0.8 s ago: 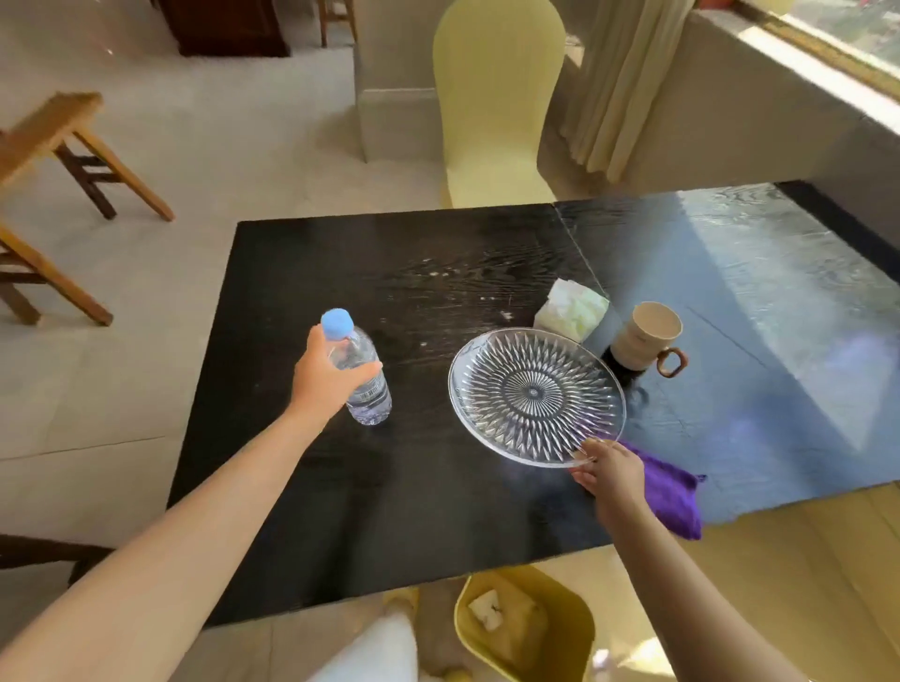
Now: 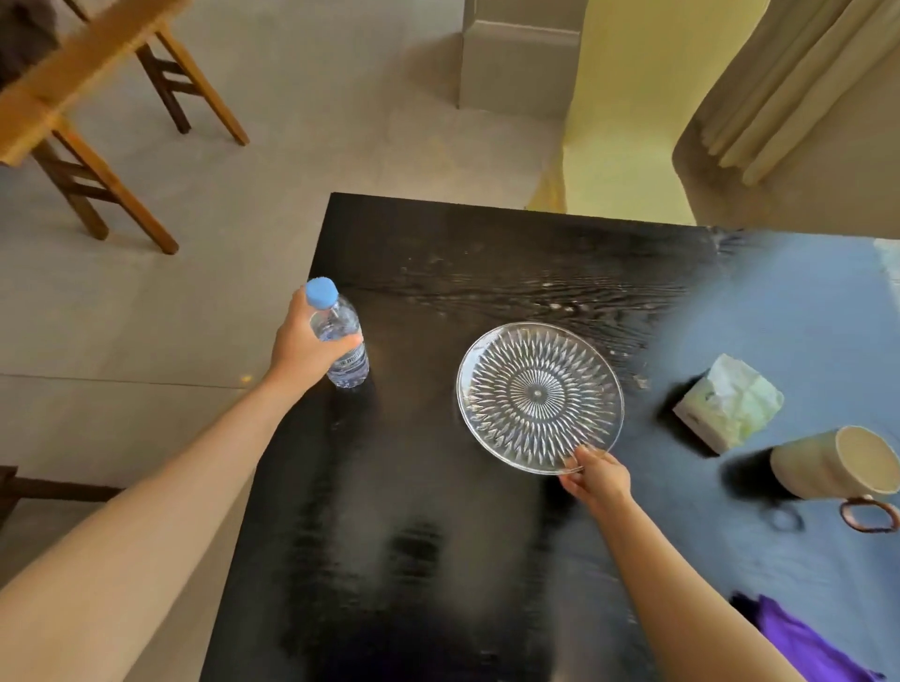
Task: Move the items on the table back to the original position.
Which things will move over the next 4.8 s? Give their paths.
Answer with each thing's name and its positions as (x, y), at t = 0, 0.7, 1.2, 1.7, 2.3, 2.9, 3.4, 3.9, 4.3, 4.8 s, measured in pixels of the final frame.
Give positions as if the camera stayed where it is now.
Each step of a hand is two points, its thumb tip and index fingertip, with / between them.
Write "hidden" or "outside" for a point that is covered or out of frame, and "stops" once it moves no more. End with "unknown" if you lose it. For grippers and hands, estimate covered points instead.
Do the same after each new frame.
pale green tissue pack: (728, 402) (728, 402) (728, 402) (741, 405) (727, 395) (517, 356) (419, 365) (427, 373) stops
beige mug with brown handle: (835, 465) (835, 465) (835, 465) (835, 465) (830, 453) (810, 413) (633, 331) (530, 324) (462, 338) (336, 398)
left hand: (359, 335)/(324, 299) (347, 332)/(296, 288) (563, 427)/(540, 413) (757, 416)/(725, 362) (735, 436)/(711, 383) (530, 394)/(491, 348) (438, 396)/(395, 366) (456, 412)/(408, 376) (402, 417)/(370, 382) (332, 430)/(305, 377)
right hand: (576, 453)/(574, 450) (592, 469)/(591, 470) (745, 507)/(770, 520) outside (847, 493)/(828, 498) (828, 456)/(805, 468) (666, 372)/(647, 391) (564, 357)/(554, 378) (496, 370)/(495, 396) (376, 420)/(378, 439)

